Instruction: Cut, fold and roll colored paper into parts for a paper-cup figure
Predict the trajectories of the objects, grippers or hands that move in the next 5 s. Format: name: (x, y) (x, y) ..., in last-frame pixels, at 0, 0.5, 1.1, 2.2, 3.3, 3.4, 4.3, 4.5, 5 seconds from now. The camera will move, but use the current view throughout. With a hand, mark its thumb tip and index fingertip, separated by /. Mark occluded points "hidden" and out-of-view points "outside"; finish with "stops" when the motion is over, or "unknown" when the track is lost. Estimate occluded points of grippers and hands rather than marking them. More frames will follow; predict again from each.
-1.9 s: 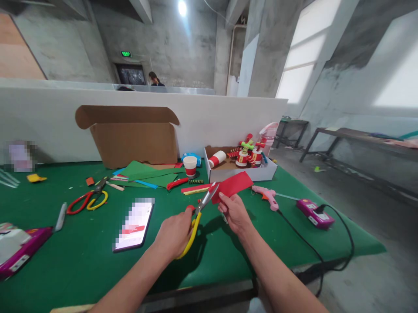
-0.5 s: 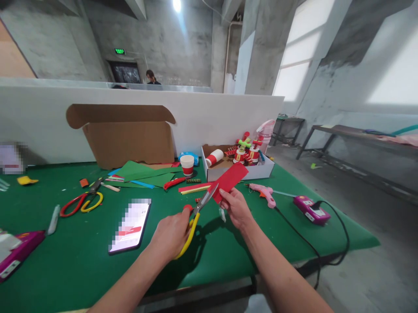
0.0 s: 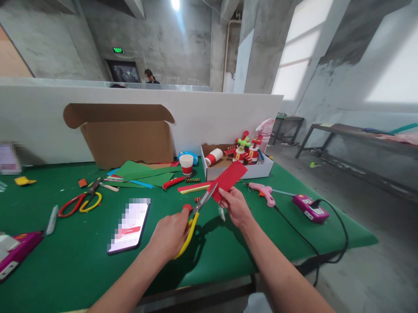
wide red paper strip: (228, 179) (226, 177) (224, 175) (221, 173) (217, 177) (217, 177) (215, 178) (213, 179) (214, 182)
left hand: (190, 221)/(189, 213) (189, 222)/(189, 211) (189, 223)/(188, 213) (188, 225)/(188, 217) (189, 225)/(189, 217) (189, 225)/(189, 216) (188, 226)/(188, 221) stops

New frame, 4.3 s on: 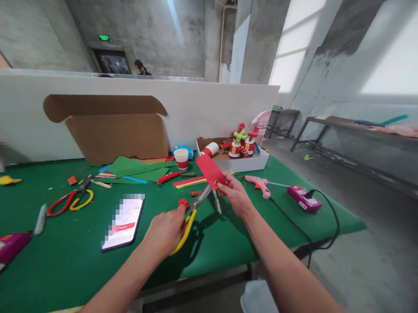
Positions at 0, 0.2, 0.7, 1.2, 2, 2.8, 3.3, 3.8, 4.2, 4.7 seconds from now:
wide red paper strip: (210, 171) (209, 172) (210, 175) (208, 177) (207, 176) (207, 183) (204, 181) (206, 185) (204, 188) (203, 191)
right hand: (215, 184)/(215, 175) (214, 186)/(214, 177) (214, 187)/(214, 178) (216, 186)/(217, 178) (216, 186)/(216, 177) (218, 190)/(217, 181) (219, 189)/(215, 181) (217, 185)/(217, 183) (215, 187)/(216, 187) (216, 190)/(217, 191)

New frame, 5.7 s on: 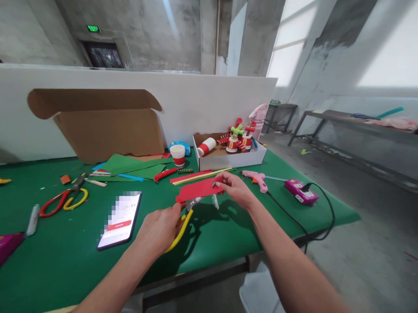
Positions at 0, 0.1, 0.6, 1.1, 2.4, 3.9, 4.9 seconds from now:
large scissors with yellow and red handles: (190, 207) (190, 207) (189, 207) (190, 207) (191, 206) (165, 191) (162, 187)
wide red paper strip: (199, 189) (199, 189) (198, 190) (197, 190) (196, 190) (196, 200) (192, 201)
left hand: (178, 219)/(177, 216) (178, 219)/(177, 216) (177, 219)/(177, 215) (178, 218)/(177, 215) (180, 218)/(180, 216) (188, 198)/(183, 198) (184, 194)/(176, 195)
right hand: (213, 185)/(216, 182) (214, 184)/(216, 182) (215, 183)/(215, 181) (215, 182)/(215, 184) (212, 183)/(211, 184) (196, 198)/(195, 185) (184, 199)/(190, 199)

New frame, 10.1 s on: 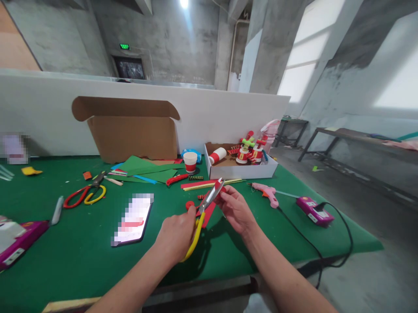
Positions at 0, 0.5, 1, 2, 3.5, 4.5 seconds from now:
right hand: (220, 192)/(223, 193) (221, 192)/(224, 192) (222, 191)/(225, 192) (225, 191)/(228, 191) (228, 190)/(229, 189) (228, 189)/(230, 189)

